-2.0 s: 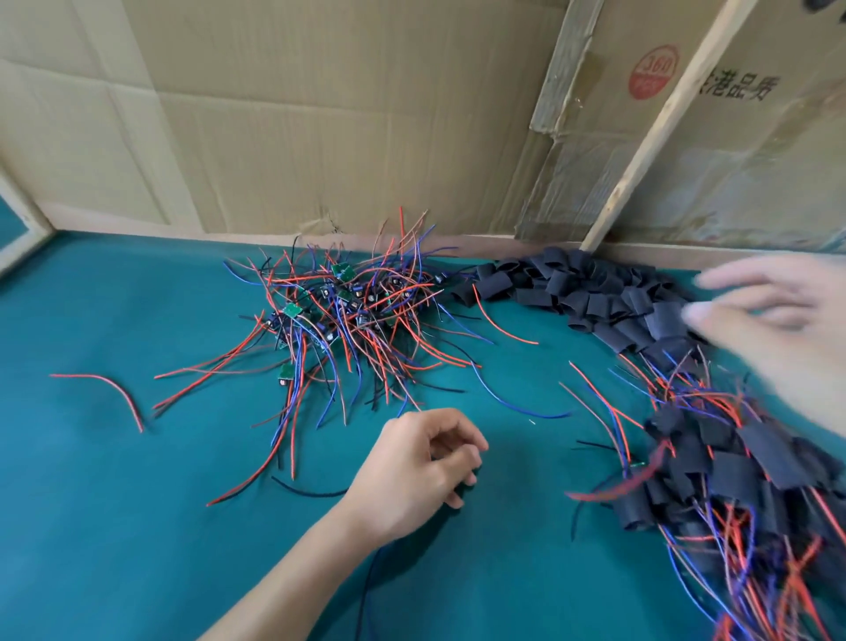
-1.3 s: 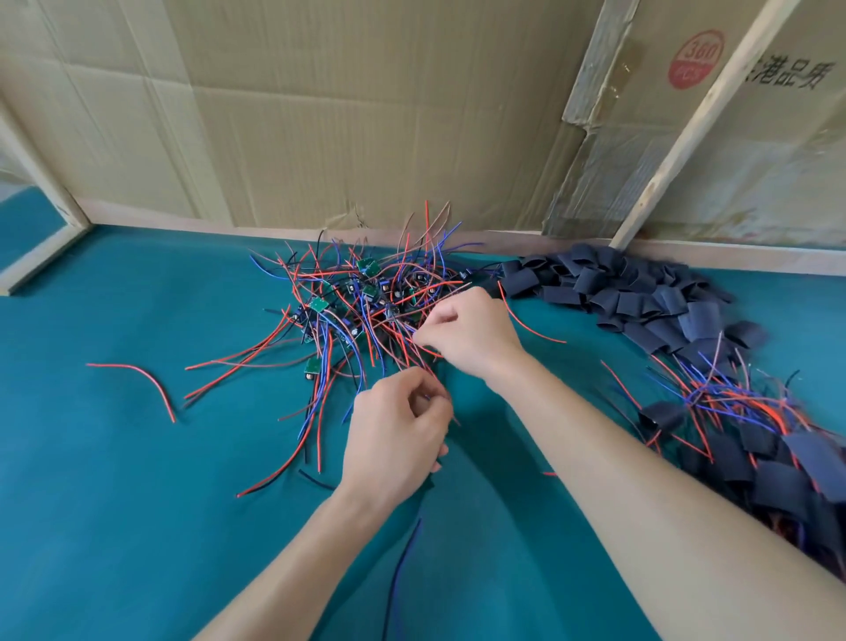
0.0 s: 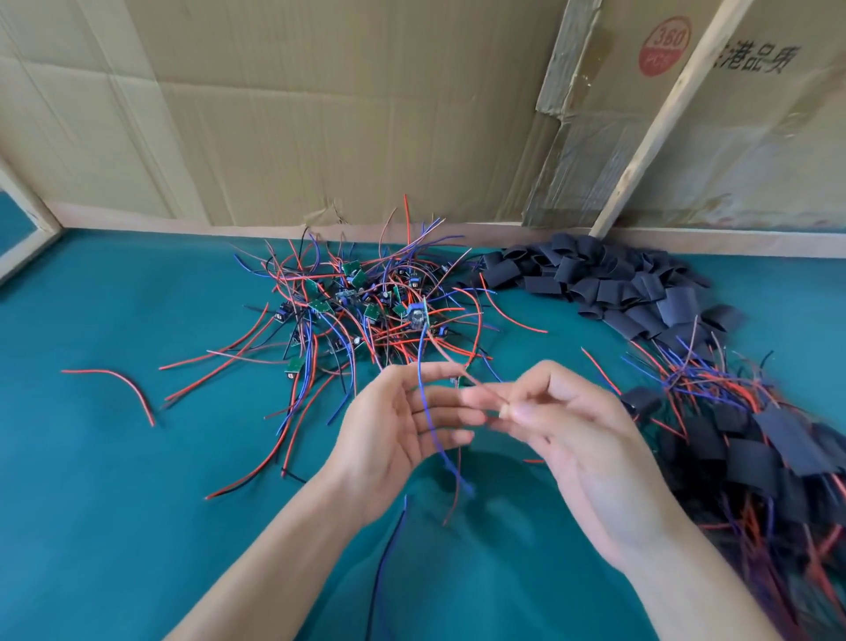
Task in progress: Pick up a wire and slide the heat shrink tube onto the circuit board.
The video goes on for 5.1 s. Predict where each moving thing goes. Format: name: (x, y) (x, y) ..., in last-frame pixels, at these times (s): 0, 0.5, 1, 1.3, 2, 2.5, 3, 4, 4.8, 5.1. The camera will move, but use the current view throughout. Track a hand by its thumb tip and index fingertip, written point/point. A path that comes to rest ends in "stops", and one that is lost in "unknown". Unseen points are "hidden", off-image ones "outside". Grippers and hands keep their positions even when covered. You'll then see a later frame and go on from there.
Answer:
small circuit board with wires: (418, 316) (447, 369) (464, 364) (468, 370) (457, 366) (461, 376) (487, 393) (681, 390) hidden hidden
black heat shrink tube: hidden hidden hidden hidden (483, 382) (486, 386) (517, 387) (688, 379) hidden hidden
left hand: (422, 370)/(471, 374) (455, 388)/(484, 389) (474, 380)/(494, 400) (469, 385)/(497, 407) (452, 378)/(473, 408) (461, 388)/(473, 415) (482, 406)/(489, 447) (482, 413)/(482, 433) (490, 445)/(483, 440) (475, 394)/(497, 403)
right hand: (512, 413)/(518, 427) (518, 406)/(513, 414) (612, 311)/(611, 297) (619, 312)/(616, 314) (508, 393)/(500, 378) (493, 414)/(488, 363) (523, 400)/(518, 365) (696, 373)/(668, 359) (478, 379)/(483, 369) (484, 401)/(492, 391)

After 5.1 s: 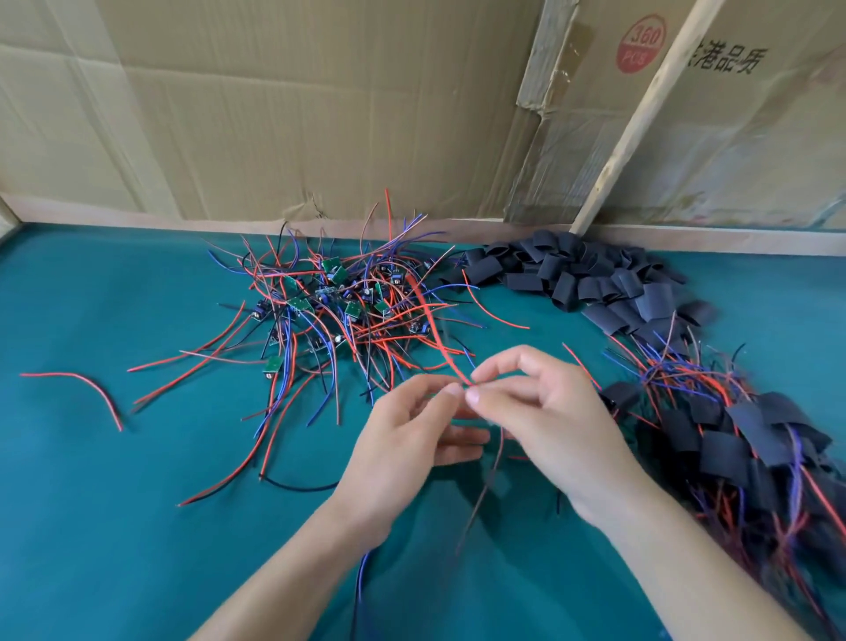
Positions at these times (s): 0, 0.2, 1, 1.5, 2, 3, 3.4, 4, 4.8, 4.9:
small circuit board with wires: (486, 412) (464, 441) (457, 463) (456, 460) (456, 462) (455, 464) (460, 466) (478, 425) (470, 410) (470, 407)
black heat shrink tube: hidden hidden hidden (559, 286) (543, 306) (526, 336) (486, 387) (492, 393) (481, 400) (478, 396)
left hand: (456, 393)/(478, 401) (452, 408)/(477, 420) (459, 422)/(465, 437) (460, 425)/(465, 438) (464, 427)/(465, 441) (463, 423)/(464, 438) (471, 418)/(466, 434) (469, 429)/(453, 400) (463, 420)/(466, 401) (459, 416)/(462, 401)
right hand: (465, 399)/(473, 389) (455, 428)/(461, 418) (584, 318)/(602, 315) (564, 282)/(560, 265) (551, 302)/(565, 302) (533, 336)/(550, 313) (497, 392)/(495, 373) (502, 398)/(499, 376) (492, 407)/(480, 389) (486, 401)/(479, 385)

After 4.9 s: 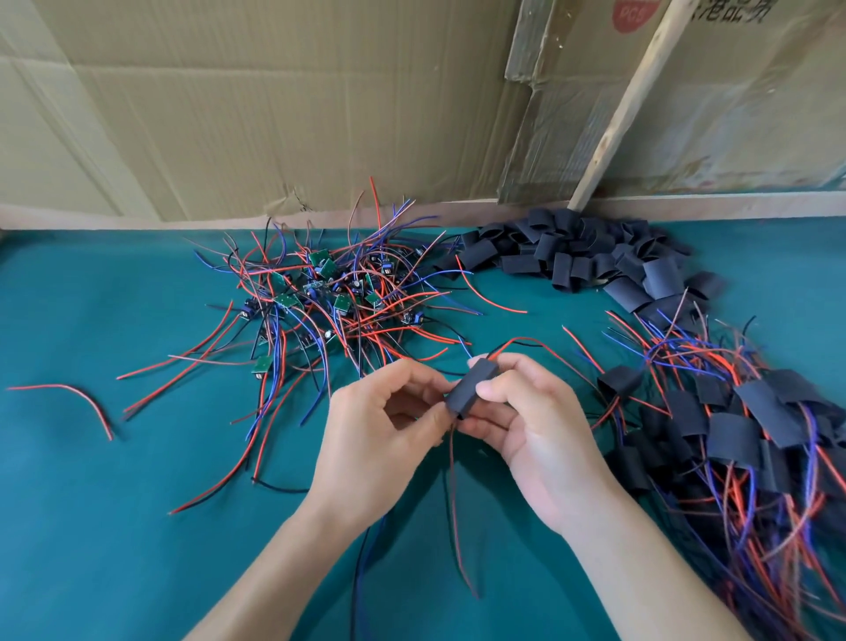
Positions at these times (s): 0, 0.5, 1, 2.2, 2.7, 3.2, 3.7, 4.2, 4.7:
small circuit board with wires: (463, 399) (646, 433) hidden hidden hidden hidden hidden hidden hidden
black heat shrink tube: (471, 387) (643, 427) hidden hidden hidden hidden hidden hidden hidden
small circuit board with wires: (414, 319) (414, 319) (409, 317) (486, 284) (433, 400) (437, 406) (435, 411) (434, 412) (427, 407)
left hand: (451, 409)/(454, 393) (463, 434)/(467, 432) (454, 433)/(464, 433) (437, 381)/(458, 376) (433, 386)/(455, 396) (436, 391)/(458, 399) (433, 390)/(453, 402) (433, 390)/(453, 402) (422, 380)/(434, 396)
right hand: (478, 392)/(471, 376) (597, 404)/(603, 388) (450, 332)/(415, 326) (487, 279)/(489, 270) (482, 384)/(474, 387) (557, 288)/(557, 271) (575, 283)/(572, 260) (584, 286)/(580, 273) (582, 287)/(575, 292)

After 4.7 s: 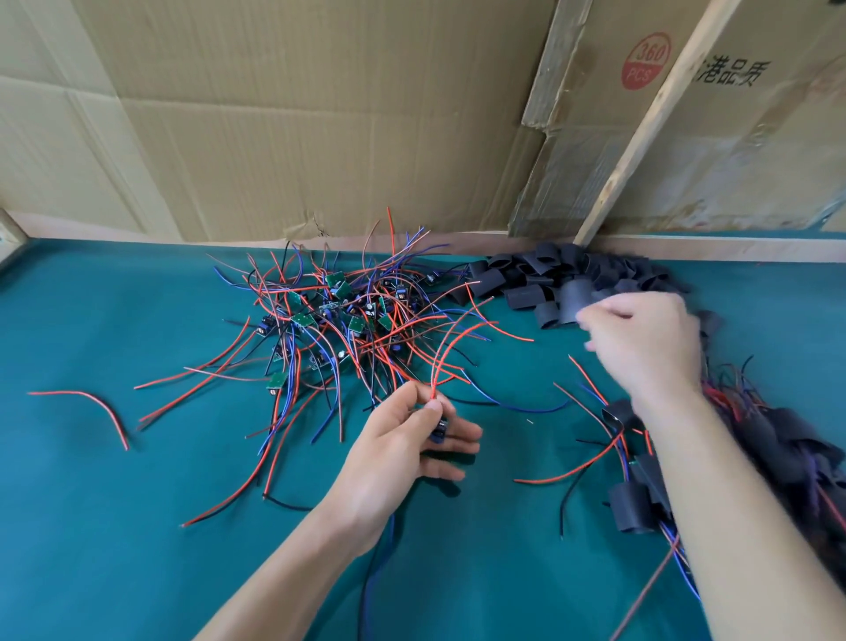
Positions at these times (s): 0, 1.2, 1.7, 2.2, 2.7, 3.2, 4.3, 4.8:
small circuit board with wires: (438, 430) (434, 432) (440, 441) (439, 446) (440, 449) (434, 446) (464, 443) (468, 430)
black heat shrink tube: (576, 300) (471, 429) (556, 374) (590, 362) (562, 376) (567, 378) (494, 414) (494, 420)
left hand: (434, 403)/(445, 420) (453, 405)/(445, 419) (451, 412)/(448, 430) (448, 417)/(453, 435) (450, 419)/(455, 439) (443, 418)/(449, 438) (459, 456)/(492, 419) (462, 445)/(496, 403)
right hand: (589, 320)/(581, 325) (459, 448)/(475, 408) (577, 369)/(590, 386) (613, 356)/(617, 370) (583, 378)/(604, 390) (587, 378)/(612, 392) (494, 410)/(516, 380) (508, 408)/(522, 395)

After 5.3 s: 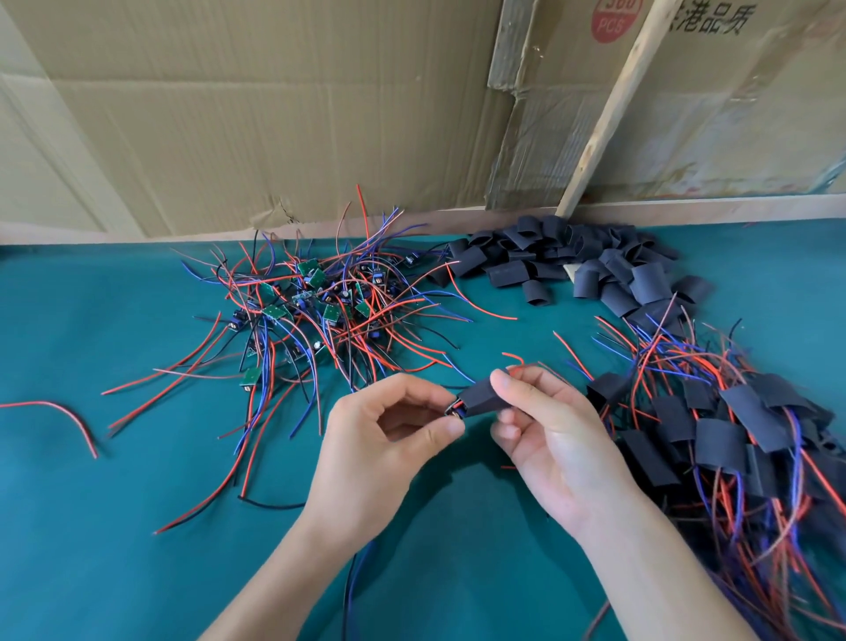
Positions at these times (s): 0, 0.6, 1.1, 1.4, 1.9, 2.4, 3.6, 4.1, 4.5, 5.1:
small circuit board with wires: (456, 408) (458, 417) (473, 425) (482, 438) hidden hidden hidden hidden hidden hidden
black heat shrink tube: (482, 398) (468, 409) (476, 420) (482, 436) hidden hidden hidden hidden hidden hidden
small circuit board with wires: hidden hidden hidden hidden hidden hidden (421, 413) (404, 420) (400, 421) (399, 440)
black heat shrink tube: (537, 291) (537, 291) (537, 291) (537, 291) (537, 291) (537, 291) (537, 291) (537, 291) (529, 306) (515, 335)
left hand: (462, 428)/(453, 409) (449, 420)/(444, 411) (464, 439)/(486, 423) (463, 421)/(484, 450) (452, 446)/(470, 445) (447, 440)/(459, 441) (414, 403)/(421, 367) (422, 402)/(436, 402) (422, 400)/(436, 409) (428, 412)/(441, 421)
right hand: (490, 383)/(508, 382) (469, 388)/(485, 386) (478, 375)/(468, 387) (470, 398)/(471, 389) (592, 361)/(607, 347) (405, 343)/(417, 352) (423, 606)/(436, 598) (543, 300)/(540, 293) (535, 290)/(537, 277) (516, 332)/(528, 327)

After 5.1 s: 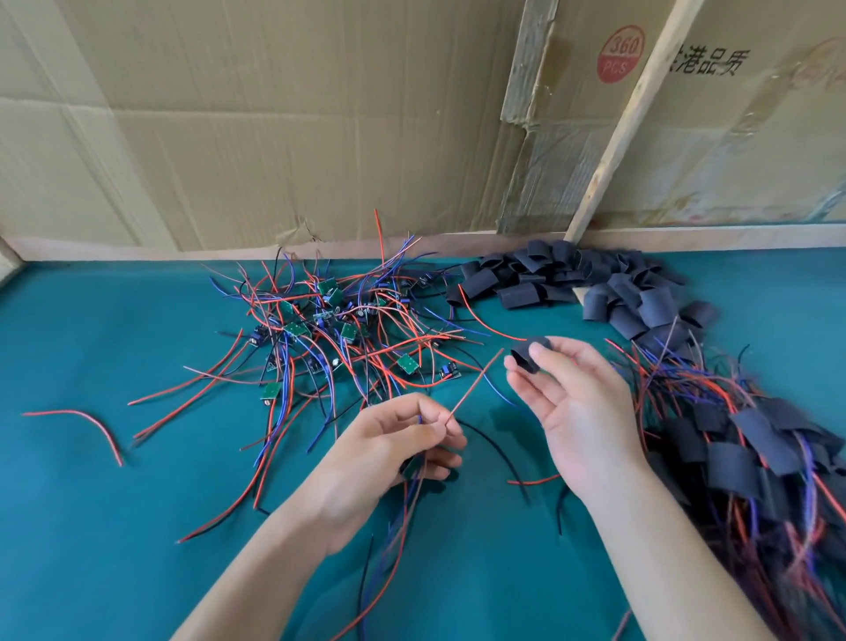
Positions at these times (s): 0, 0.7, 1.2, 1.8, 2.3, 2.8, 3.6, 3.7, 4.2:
small circuit board with wires: (416, 456) (424, 448) (469, 414) (461, 408) (458, 410) (447, 414) hidden hidden hidden
black heat shrink tube: (530, 355) (454, 408) (518, 381) (477, 393) (473, 398) (454, 407) hidden hidden hidden
left hand: (444, 429)/(458, 438) (443, 434)/(447, 436) (461, 437)/(450, 410) (456, 425)/(456, 414) (458, 426)/(455, 414) (441, 418)/(434, 426) (419, 437)/(429, 413) (419, 441)/(424, 430) (429, 400)/(428, 417)
right hand: (530, 353)/(542, 349) (459, 413)/(478, 357) (526, 379)/(539, 345) (490, 388)/(497, 363) (489, 391)/(488, 370) (459, 406)/(458, 383) (680, 317)/(661, 285) (638, 305)/(634, 298) (592, 314)/(600, 310)

